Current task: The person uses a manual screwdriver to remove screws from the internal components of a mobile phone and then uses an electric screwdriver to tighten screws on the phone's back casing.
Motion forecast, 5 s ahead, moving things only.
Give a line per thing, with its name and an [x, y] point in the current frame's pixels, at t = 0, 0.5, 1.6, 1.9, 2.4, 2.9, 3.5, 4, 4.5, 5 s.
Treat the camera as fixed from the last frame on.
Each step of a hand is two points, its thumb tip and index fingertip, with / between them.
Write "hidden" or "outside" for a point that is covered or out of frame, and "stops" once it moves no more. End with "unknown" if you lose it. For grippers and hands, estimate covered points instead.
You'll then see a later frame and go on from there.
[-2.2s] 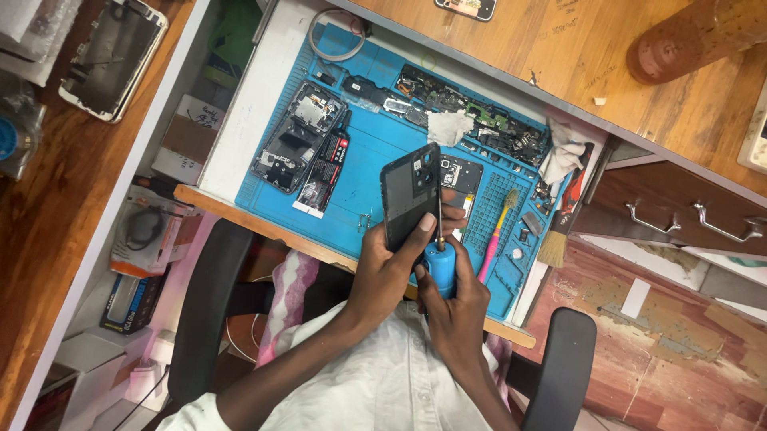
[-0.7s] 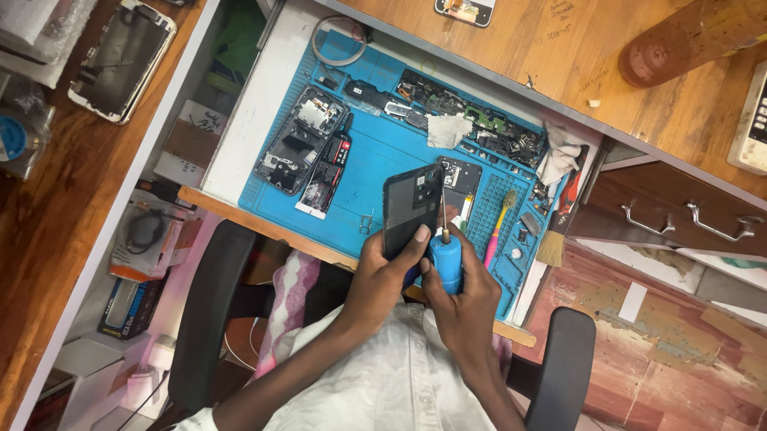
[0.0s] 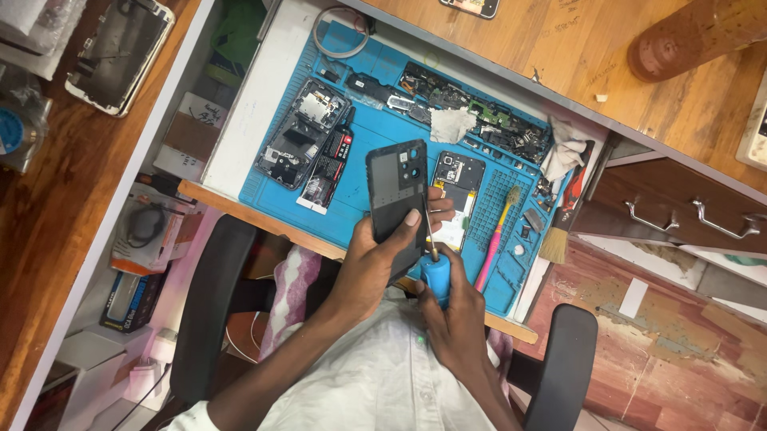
black phone back cover: [398, 206] [408, 205] [407, 208] [412, 213] [411, 219] [423, 215] [391, 203] [405, 210] stops
blue electric screwdriver: [436, 278] [440, 275] [436, 271] [437, 273] [441, 279] [449, 283] [513, 294] [441, 270] stops
left hand: [419, 212]/[437, 193] [424, 215]/[445, 196] [422, 216]/[440, 197] [427, 224]/[445, 205] [426, 222]/[446, 212] [437, 224]/[454, 212] [415, 209]/[417, 208] [413, 210]/[439, 182] [407, 202]/[432, 174] [408, 207]/[435, 182]
right hand: [424, 287]/[436, 246] [424, 281]/[439, 244] [419, 277]/[433, 242] [422, 278]/[436, 242] [426, 283]/[441, 248] [432, 287]/[452, 252] [495, 298]/[524, 259] [422, 279]/[441, 230] [423, 280]/[441, 232] [418, 278]/[433, 240]

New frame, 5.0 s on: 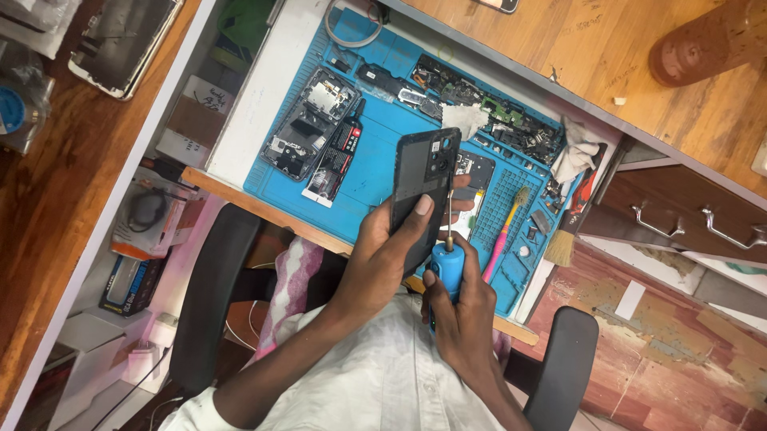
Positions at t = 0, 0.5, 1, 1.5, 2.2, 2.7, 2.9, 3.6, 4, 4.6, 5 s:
black phone back cover: [422, 200] [423, 202] [421, 202] [422, 202] [426, 203] [411, 198] [408, 195] [407, 191] [402, 179] [415, 196] [408, 201]
left hand: [427, 200]/[453, 176] [427, 203]/[451, 185] [423, 201]/[449, 183] [425, 203]/[449, 189] [429, 199]/[453, 183] [414, 189]/[438, 171] [413, 184]/[440, 168] [419, 194]/[440, 167] [434, 204]/[444, 171] [440, 212]/[458, 191] [429, 214]/[447, 198]

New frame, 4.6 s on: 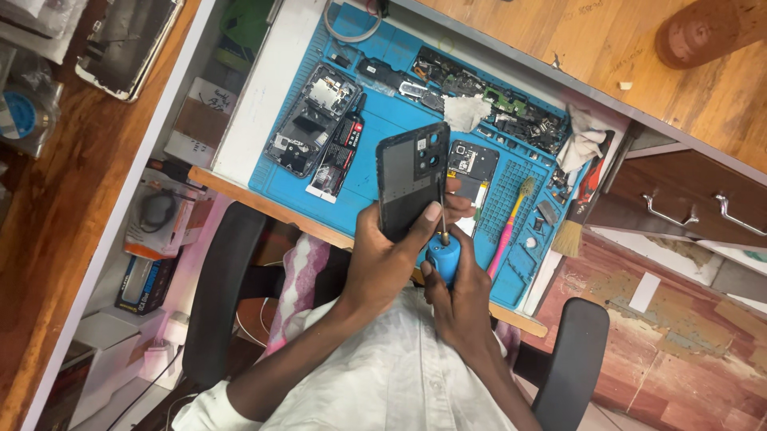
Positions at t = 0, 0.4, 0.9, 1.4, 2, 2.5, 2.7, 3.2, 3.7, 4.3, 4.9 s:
black phone back cover: [412, 190] [405, 196] [400, 198] [390, 192] [380, 192] [389, 213] [388, 214] [391, 217] [400, 223] [400, 226] [387, 225]
blue electric screwdriver: [443, 259] [439, 257] [440, 255] [431, 261] [453, 251] [456, 250] [466, 251] [437, 264] [435, 258] [432, 256] [425, 260]
left hand: [437, 205]/[455, 185] [427, 208]/[444, 192] [422, 211]/[440, 192] [415, 202]/[432, 184] [399, 197]/[424, 175] [401, 193]/[417, 165] [399, 189]/[416, 165] [404, 178]/[432, 176] [414, 189]/[434, 183] [414, 194]/[433, 183] [397, 185]/[421, 175]
right hand: [427, 263]/[440, 229] [422, 260]/[439, 223] [421, 257]/[442, 223] [416, 264]/[430, 228] [428, 249]/[446, 213] [419, 263]/[439, 214] [428, 253]/[460, 203] [421, 270]/[438, 221] [419, 266]/[434, 225] [417, 261]/[429, 224] [411, 265]/[418, 228]

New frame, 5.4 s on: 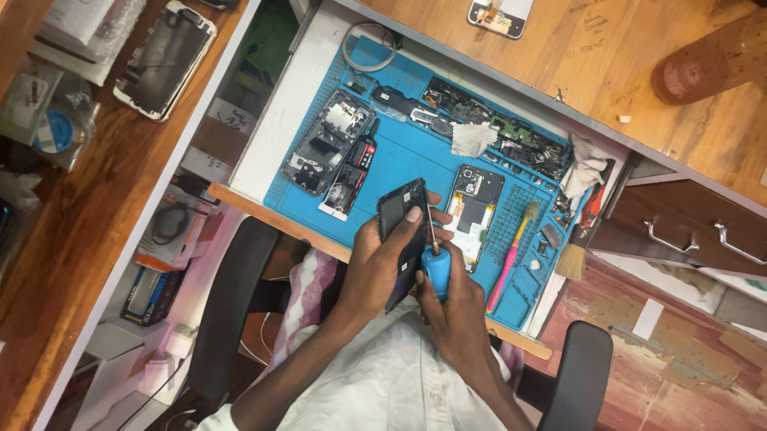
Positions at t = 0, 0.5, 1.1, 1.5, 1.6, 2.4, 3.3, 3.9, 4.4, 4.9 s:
blue electric screwdriver: [436, 272] [435, 273] [461, 273] [454, 272] [452, 272] [448, 280] stops
left hand: [414, 209]/[436, 201] [410, 208]/[432, 200] [433, 219]/[451, 201] [433, 216]/[452, 186] [431, 214]/[451, 190] [424, 208]/[442, 183] [432, 217]/[443, 182] [431, 219]/[441, 201] stops
right hand: [422, 275]/[430, 245] [420, 277]/[429, 244] [439, 274]/[460, 232] [437, 278]/[452, 237] [435, 277]/[448, 241] [436, 292]/[444, 250] [432, 288]/[445, 244] [429, 289]/[439, 245] stops

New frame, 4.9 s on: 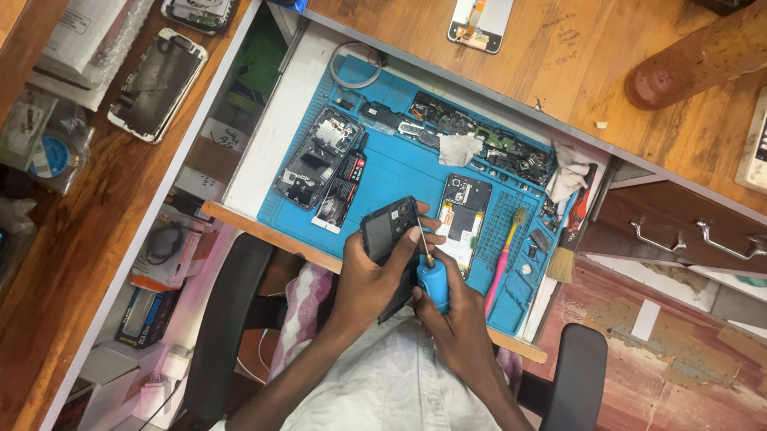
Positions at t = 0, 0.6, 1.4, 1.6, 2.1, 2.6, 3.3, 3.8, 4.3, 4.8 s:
black phone back cover: [393, 256] [390, 252] [387, 255] [388, 256] [387, 256] [388, 254] [388, 256] [390, 258] [390, 256] [379, 273]
blue electric screwdriver: [433, 284] [431, 288] [429, 288] [428, 288] [461, 287] [436, 295] [435, 295] [435, 291] [434, 292] [464, 285]
left hand: [417, 229]/[426, 211] [414, 227]/[419, 200] [412, 230]/[418, 206] [411, 230]/[417, 206] [411, 229]/[418, 199] [402, 218]/[416, 199] [392, 214]/[421, 209] [394, 219]/[424, 214] [389, 213]/[422, 206] [405, 228]/[435, 214]
right hand: [419, 293]/[425, 252] [419, 301]/[424, 258] [417, 302]/[420, 259] [415, 300]/[420, 259] [440, 284]/[452, 242] [422, 309]/[426, 256] [422, 308]/[422, 258] [422, 300]/[428, 254] [421, 304]/[426, 258] [447, 297]/[455, 240]

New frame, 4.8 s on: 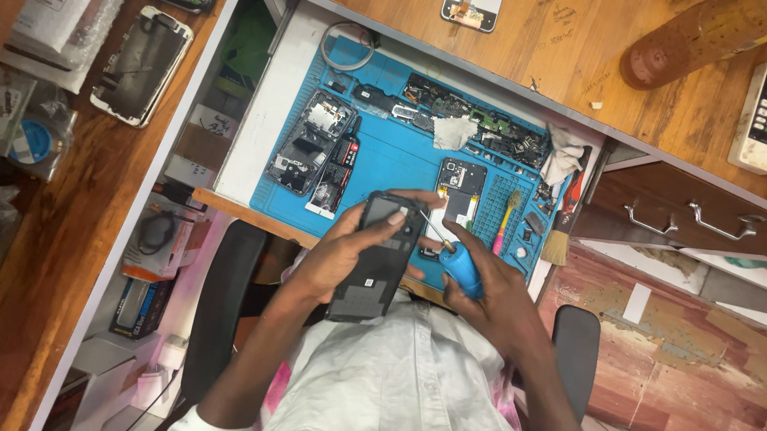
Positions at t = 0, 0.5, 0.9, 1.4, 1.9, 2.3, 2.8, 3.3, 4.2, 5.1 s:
black phone back cover: [376, 257] [368, 268] [368, 268] [371, 274] [376, 271] [383, 271] stops
left hand: [402, 211]/[432, 197] [406, 227]/[431, 226] [408, 234]/[429, 229] [416, 237]/[438, 238] [416, 234]/[439, 235] [421, 237]/[438, 239] [423, 236]/[445, 235] [424, 233]/[442, 229] [424, 231]/[444, 228] [420, 221]/[434, 217]
right hand: [445, 282]/[452, 224] [460, 287]/[464, 233] [461, 289]/[465, 234] [457, 288]/[460, 229] [452, 287]/[456, 229] [451, 287]/[458, 229] [450, 288]/[457, 230] [445, 288]/[456, 233] [443, 292]/[455, 233] [441, 293]/[448, 240]

